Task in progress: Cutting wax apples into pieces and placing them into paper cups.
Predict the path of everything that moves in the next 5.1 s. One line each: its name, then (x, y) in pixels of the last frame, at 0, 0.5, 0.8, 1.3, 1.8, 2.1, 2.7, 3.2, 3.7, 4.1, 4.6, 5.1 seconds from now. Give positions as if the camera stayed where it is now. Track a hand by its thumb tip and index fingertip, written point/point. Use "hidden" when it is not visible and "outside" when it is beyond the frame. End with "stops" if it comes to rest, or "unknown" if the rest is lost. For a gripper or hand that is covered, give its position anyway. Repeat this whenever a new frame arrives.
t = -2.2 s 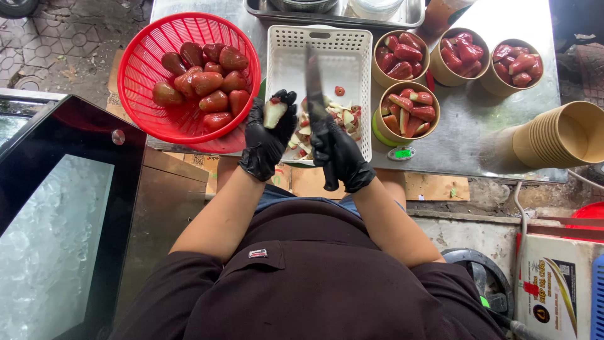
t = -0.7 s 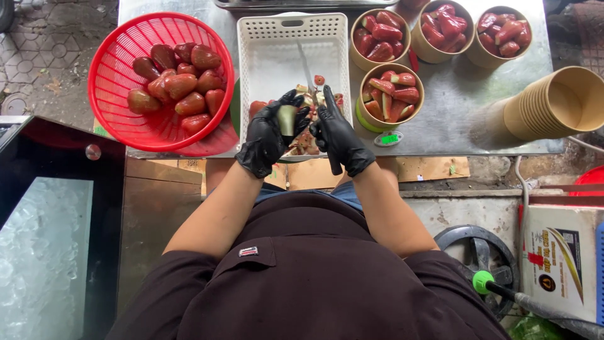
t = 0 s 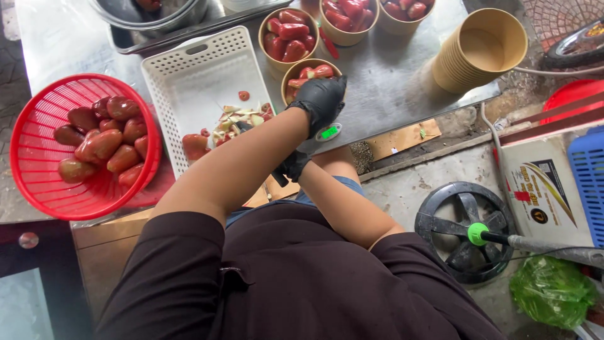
kitchen knife with black handle: (278, 175) (270, 157) (244, 111) (243, 111) (240, 105) (242, 112) (242, 99) (194, 130) (194, 152) (185, 143) (230, 113) (233, 99)
wax apple wedge: (281, 110) (327, 90) stops
wax apple wedge: hidden hidden (199, 161) (199, 161) (197, 152) (196, 146) (218, 130) (193, 126) (174, 127) (186, 132) (208, 136) hidden
left hand: (337, 104)/(336, 77) (323, 62)/(325, 42) (189, 68)/(188, 51) (202, 133)/(192, 126) (220, 162)/(195, 152) (204, 145)/(199, 140) (211, 143)/(206, 117) (164, 121)/(190, 98) (157, 127)/(154, 97) (188, 131)/(163, 106) (208, 130)/(207, 111) (299, 97)/(303, 90)
right hand: (253, 137)/(246, 141) (249, 119)/(246, 133) (250, 109)/(245, 121) (248, 109)/(249, 129) (247, 109)/(241, 116) (254, 118)/(251, 127) (241, 130)/(239, 112) (226, 151)/(198, 131) (218, 171)/(206, 133) (211, 159)/(201, 121) (243, 111)/(231, 127) (250, 123)/(248, 140)

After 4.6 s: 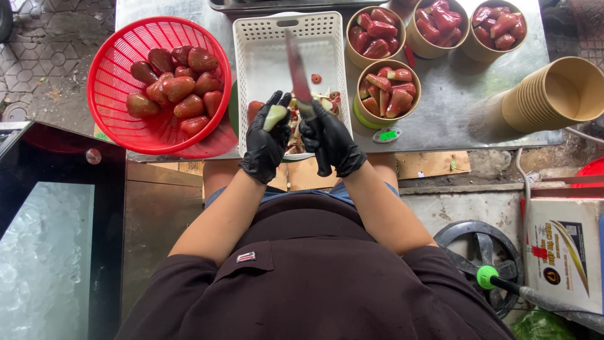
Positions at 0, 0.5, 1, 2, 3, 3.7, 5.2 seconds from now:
kitchen knife with black handle: (305, 99) (307, 88) (303, 83) hidden (328, 112) stops
wax apple wedge: (275, 116) hidden hidden (376, 102) hidden (385, 99) (397, 98)
left hand: (277, 110)/(279, 92) (381, 101)/(384, 95) (396, 115)/(406, 103) (368, 86)/(369, 68) (385, 76)/(392, 60) (388, 73)/(390, 65) (340, 54)/(341, 47)
right hand: (316, 101)/(299, 113) (315, 114)/(307, 130) (311, 121)/(306, 129) (308, 115)/(315, 111) (386, 116)/(393, 90) (405, 91)/(404, 82) (425, 108)/(421, 101)

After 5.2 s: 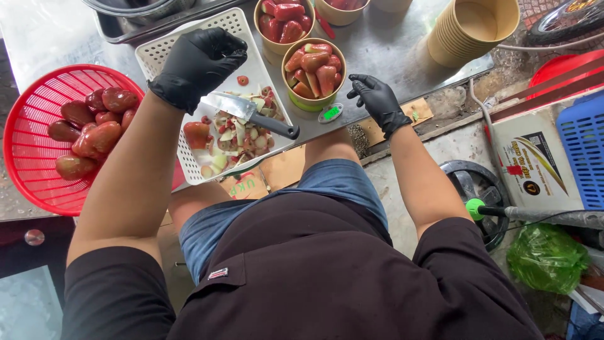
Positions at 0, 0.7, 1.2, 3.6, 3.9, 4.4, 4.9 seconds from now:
paper cup full of wax apple pieces: (314, 72) (317, 78) (386, 38) outside stops
brown paper cup: (485, 14) (485, 14) (485, 14) (475, 39) (487, 1) (288, 92) (286, 94)
wax apple wedge: (326, 79) (330, 86) (392, 57) hidden hidden hidden hidden
left hand: (242, 57)/(242, 49) (226, 131)/(228, 117) (223, 155)/(226, 140) unknown
right hand: (354, 82)/(349, 76) (343, 83)/(338, 97) (399, 61)/(386, 72) (460, 66)/(456, 65) (461, 30)/(475, 15) (298, 124)/(296, 99) (279, 127)/(258, 105)

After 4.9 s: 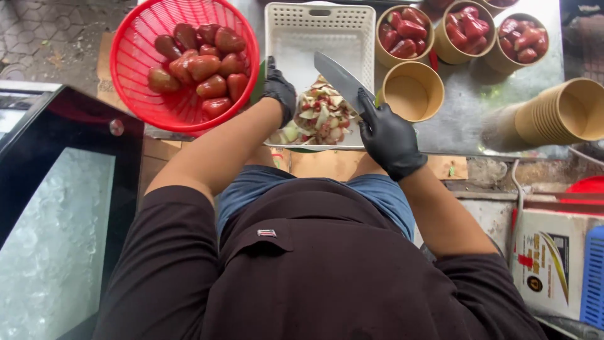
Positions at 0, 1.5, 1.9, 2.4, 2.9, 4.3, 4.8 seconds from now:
kitchen knife with black handle: (354, 94) (328, 109) (325, 108) (339, 100) (317, 120) (321, 81) (323, 84)
cut wax apple piece: hidden (310, 85) (321, 89) (317, 118) (303, 82) (368, 100) (393, 98)
left hand: (284, 103)/(282, 92) (280, 64)/(316, 58) (304, 71)/(320, 60) (316, 89)/(325, 72) (291, 86)/(304, 76) (373, 100)/(375, 87) (407, 99)/(416, 88)
right hand: (366, 126)/(359, 97) (343, 149)/(337, 120) (327, 122)/(338, 85) (360, 109)/(346, 126) (333, 147)/(339, 115) (341, 109)/(329, 121) (318, 135)/(315, 125)

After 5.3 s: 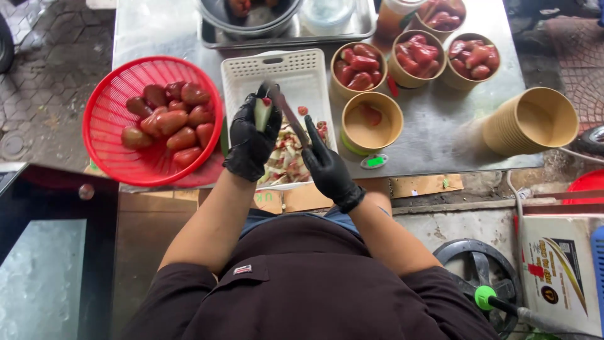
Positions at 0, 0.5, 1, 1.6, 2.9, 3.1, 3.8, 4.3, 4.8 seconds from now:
kitchen knife with black handle: (298, 129) (271, 119) (291, 97) (288, 102) (310, 145) (300, 146) (296, 138) (278, 107) (308, 117)
wax apple wedge: (262, 112) (273, 119) (323, 121) (376, 122) (350, 116) stops
red wax apple: (155, 95) (155, 95) (155, 95) (155, 95) (153, 96) (153, 97) (177, 76) (264, 118) (246, 123)
left hand: (252, 96)/(266, 82) (265, 109)/(279, 96) (322, 110)/(336, 92) (361, 127)/(402, 101) (151, 93)/(143, 96) (164, 93)/(147, 90) (179, 78)/(175, 65) (259, 121)/(264, 103) (226, 122)/(242, 108)
right hand: (309, 149)/(309, 119) (286, 142)/(282, 111) (314, 136)/(305, 128) (303, 145)/(305, 157) (323, 140)/(317, 158) (315, 146)/(307, 167) (303, 155)/(290, 156) (289, 149)/(293, 117) (319, 125)/(310, 147)

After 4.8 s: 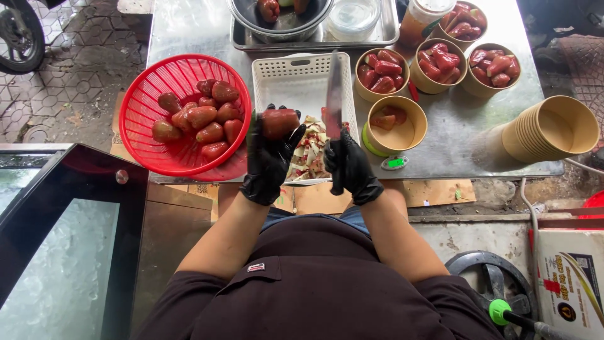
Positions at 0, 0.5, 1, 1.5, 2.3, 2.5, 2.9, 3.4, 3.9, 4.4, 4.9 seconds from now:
kitchen knife with black handle: (334, 121) (311, 135) (300, 136) (296, 125) (290, 129) (291, 129) (295, 110) (287, 143) (283, 124) (331, 112) (322, 174)
red wax apple: (279, 123) (291, 123) (291, 125) (298, 126) (272, 110) (278, 111) (287, 125) (274, 115) (293, 128) (288, 129) (387, 136)
wax apple wedge: hidden hidden hidden hidden hidden (287, 105) (307, 121) (303, 129) hidden hidden hidden
left hand: (259, 122)/(273, 109) (273, 123)/(276, 106) (282, 121)/(281, 102) (281, 122)/(300, 118) (245, 98)/(269, 89) (255, 97)/(278, 88) (268, 108)/(295, 101) (259, 112)/(275, 98) (284, 121)/(293, 108) (277, 118)/(292, 103) (388, 136)/(409, 132)
right hand: (345, 129)/(335, 150) (328, 163)/(314, 141) (317, 164)/(312, 136) (309, 140)/(303, 122) (313, 161)/(306, 138) (311, 161)/(306, 136) (313, 136)/(308, 131) (307, 165)/(314, 128) (301, 149)/(301, 117) (337, 116)/(330, 131) (323, 140)/(313, 145)

